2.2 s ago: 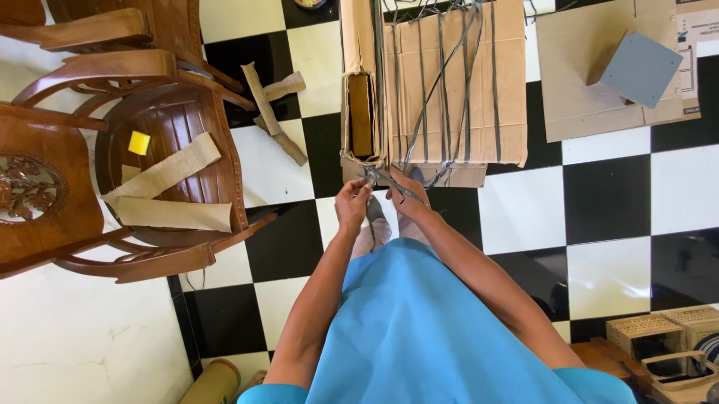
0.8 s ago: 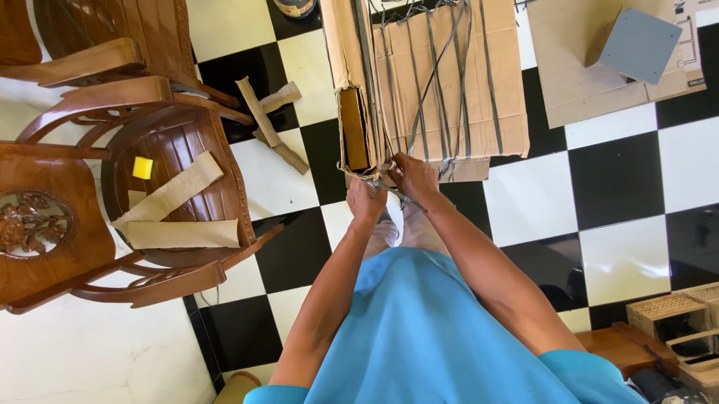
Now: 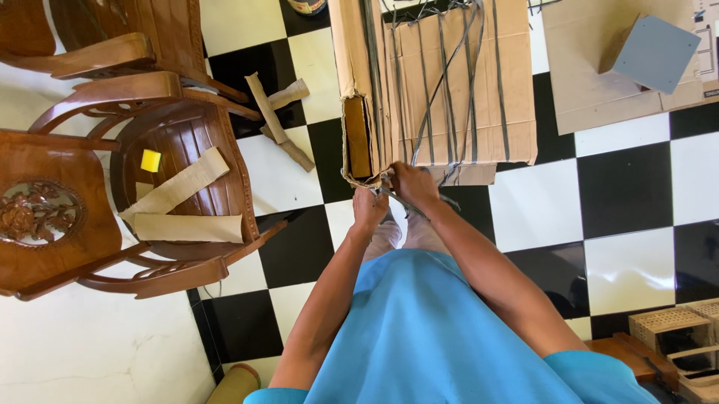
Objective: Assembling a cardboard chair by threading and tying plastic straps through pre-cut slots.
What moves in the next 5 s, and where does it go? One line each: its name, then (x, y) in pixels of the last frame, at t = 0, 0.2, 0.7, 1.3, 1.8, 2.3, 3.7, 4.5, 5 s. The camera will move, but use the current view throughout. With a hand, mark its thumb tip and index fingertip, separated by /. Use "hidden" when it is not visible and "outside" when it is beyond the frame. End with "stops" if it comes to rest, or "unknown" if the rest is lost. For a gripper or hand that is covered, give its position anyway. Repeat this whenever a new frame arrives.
dark grey plastic strap: (382, 186) (381, 192) (387, 202) (387, 213) (385, 201) (386, 207) (385, 202) (384, 215) (380, 222)
left hand: (379, 194)/(379, 190) (379, 192)/(379, 184) (380, 191)/(389, 197) (388, 196)/(388, 198) (391, 200)/(389, 197) (389, 214)/(389, 205) (375, 194)/(380, 192) (379, 215)/(377, 217) (359, 228)/(365, 230)
right hand: (391, 176)/(394, 170) (392, 190)/(392, 173) (391, 197)/(390, 203) (393, 221)/(393, 222) (388, 198)/(387, 193) (387, 197)/(385, 191) (385, 205)/(388, 209) (389, 220)/(391, 228) (389, 220)/(387, 217)

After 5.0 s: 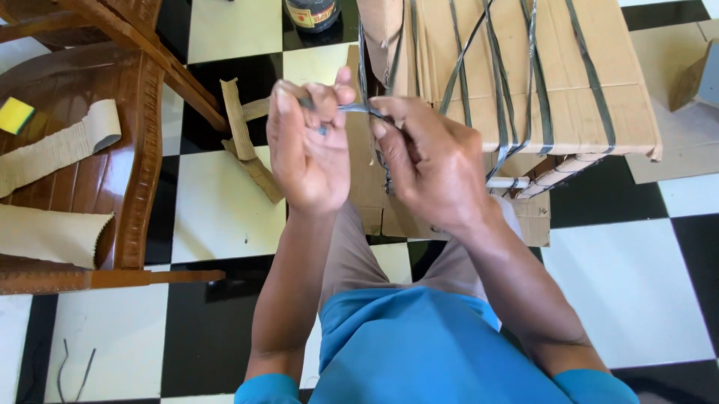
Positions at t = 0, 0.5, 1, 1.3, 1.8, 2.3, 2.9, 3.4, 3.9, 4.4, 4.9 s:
dark grey plastic strap: (355, 108) (395, 84) (404, 79) (406, 59) (407, 65) (400, 67) (400, 57) (400, 58) (396, 63) (405, 78) (405, 61)
left hand: (283, 99)/(304, 123) (245, 50)/(265, 65) (231, 73)/(244, 45) (304, 87)/(344, 58) (309, 26)/(332, 91) (287, 61)/(342, 99) (328, 101)/(380, 132) (318, 98)/(370, 130) (317, 98)/(383, 118) (379, 81)/(397, 65) (391, 74)/(400, 70)
right hand: (383, 123)/(378, 103) (477, 88)/(473, 97) (525, 85)/(524, 95) (494, 81)/(482, 91) outside/(479, 17) (442, 62)/(451, 59) (432, 91)/(405, 82) (475, 49)/(455, 53) (397, 96)/(388, 85) (419, 76)/(405, 87) (415, 72)/(410, 68)

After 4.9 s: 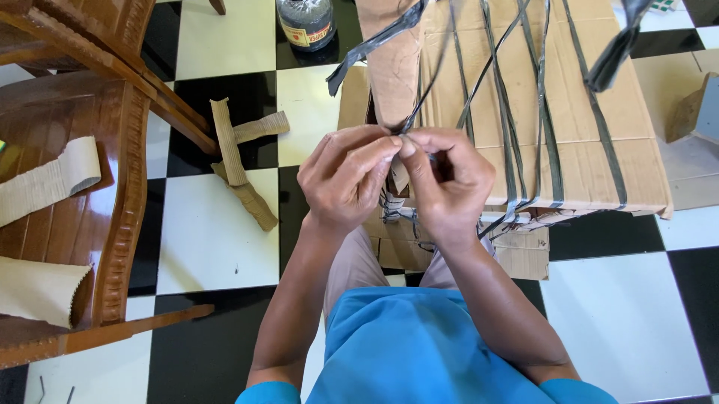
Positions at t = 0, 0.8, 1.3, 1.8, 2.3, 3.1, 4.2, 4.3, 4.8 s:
dark grey plastic strap: (402, 135) (390, 147) (395, 138) (398, 138) (397, 155) (394, 153) (391, 141) stops
dark grey plastic strap: hidden hidden hidden hidden hidden hidden (460, 131) (447, 154) (446, 189)
left hand: (387, 147)/(397, 144) (390, 163)/(384, 146) (374, 142)/(373, 142) (373, 110)/(372, 113) (380, 118)/(376, 115) (370, 176)/(371, 138) (355, 196)/(364, 190) (372, 207)/(384, 206) (435, 217)/(434, 198)
right hand: (412, 144)/(406, 141) (390, 164)/(386, 167) (412, 164)/(431, 122) (404, 190)/(394, 178) (397, 206)/(388, 198) (394, 221)/(395, 204) (445, 193)/(442, 165) (440, 201)/(430, 182) (486, 176)/(493, 159)

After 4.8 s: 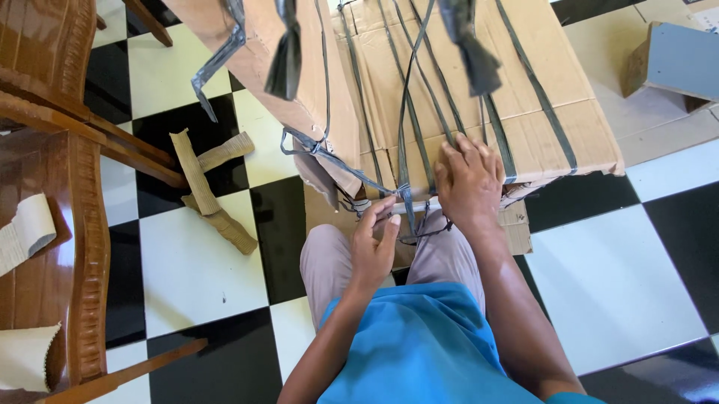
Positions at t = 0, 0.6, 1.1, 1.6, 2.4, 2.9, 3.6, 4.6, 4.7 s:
dark grey plastic strap: (404, 185) (385, 179) (370, 181) (405, 132) (295, 71) (304, 70) (343, 104) (363, 116) (375, 154)
left hand: (397, 216)/(394, 197) (389, 193)/(407, 195) (376, 213)/(395, 213) (236, 220)/(271, 225) (232, 16)/(264, 26) outside/(271, 1) (234, 91)/(247, 86) (239, 176)/(247, 176) (255, 196)/(263, 188)
right hand: (441, 164)/(445, 146) (392, 232)/(389, 228) (381, 185)/(376, 167) (413, 116)/(410, 99) (304, 79)/(295, 55) (322, 80)/(316, 62) (355, 129)/(349, 105) (378, 146)/(366, 143) (385, 173)/(374, 178)

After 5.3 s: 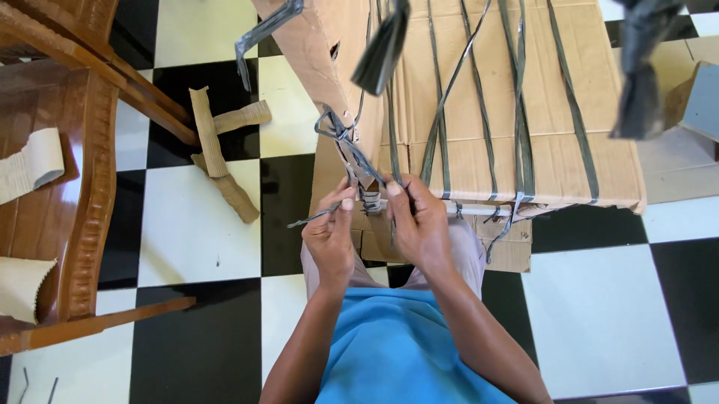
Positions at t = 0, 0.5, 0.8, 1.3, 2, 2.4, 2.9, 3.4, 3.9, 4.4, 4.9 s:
dark grey plastic strap: (376, 189) (383, 197) (383, 204) (384, 207) (387, 209) (383, 204) (382, 204) (383, 206) (384, 213) (380, 221) (373, 222)
left hand: (353, 201)/(354, 190) (370, 219)/(372, 208) (385, 236)/(385, 229) (384, 238)/(388, 229) (389, 245)/(390, 236) (346, 214)/(364, 203) (361, 202)/(369, 204) (380, 205)/(386, 200) (380, 208)/(381, 201) (376, 227)/(384, 229) (352, 213)/(363, 218)
right hand: (392, 184)/(377, 186) (394, 188)/(378, 179) (396, 191)/(379, 187) (388, 185)/(378, 199) (378, 205)/(374, 207) (377, 209)/(374, 220) (373, 217)/(367, 221) (390, 221)/(390, 212) (396, 221)/(391, 219) (384, 222)/(377, 223) (377, 219)/(377, 223)

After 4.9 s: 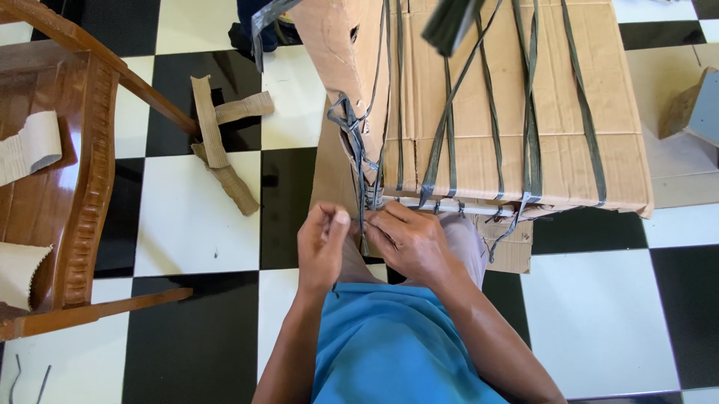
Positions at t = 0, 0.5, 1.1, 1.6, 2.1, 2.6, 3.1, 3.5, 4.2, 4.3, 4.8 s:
dark grey plastic strap: (362, 222) (364, 211) (360, 217) (360, 219) (362, 182) (363, 186) (369, 179) (365, 186) (364, 180) (365, 183) (361, 192)
left hand: (341, 213)/(352, 218) (343, 200)/(348, 214) (355, 226)/(347, 238) (323, 206)/(323, 235) (271, 159)/(289, 187) (290, 138)/(305, 145) (287, 104)/(310, 120) (285, 90)/(306, 110) (318, 167)/(304, 168) (314, 171)/(301, 173) (351, 186)/(346, 176)
right hand: (366, 220)/(366, 224) (370, 208)/(367, 221) (366, 215)/(368, 231) (364, 224)/(362, 220) (404, 199)/(397, 194) (409, 189)/(398, 203) (415, 182)/(405, 209) (407, 200)/(396, 230) (392, 191)/(403, 202) (380, 199)/(389, 195) (371, 204)/(372, 208)

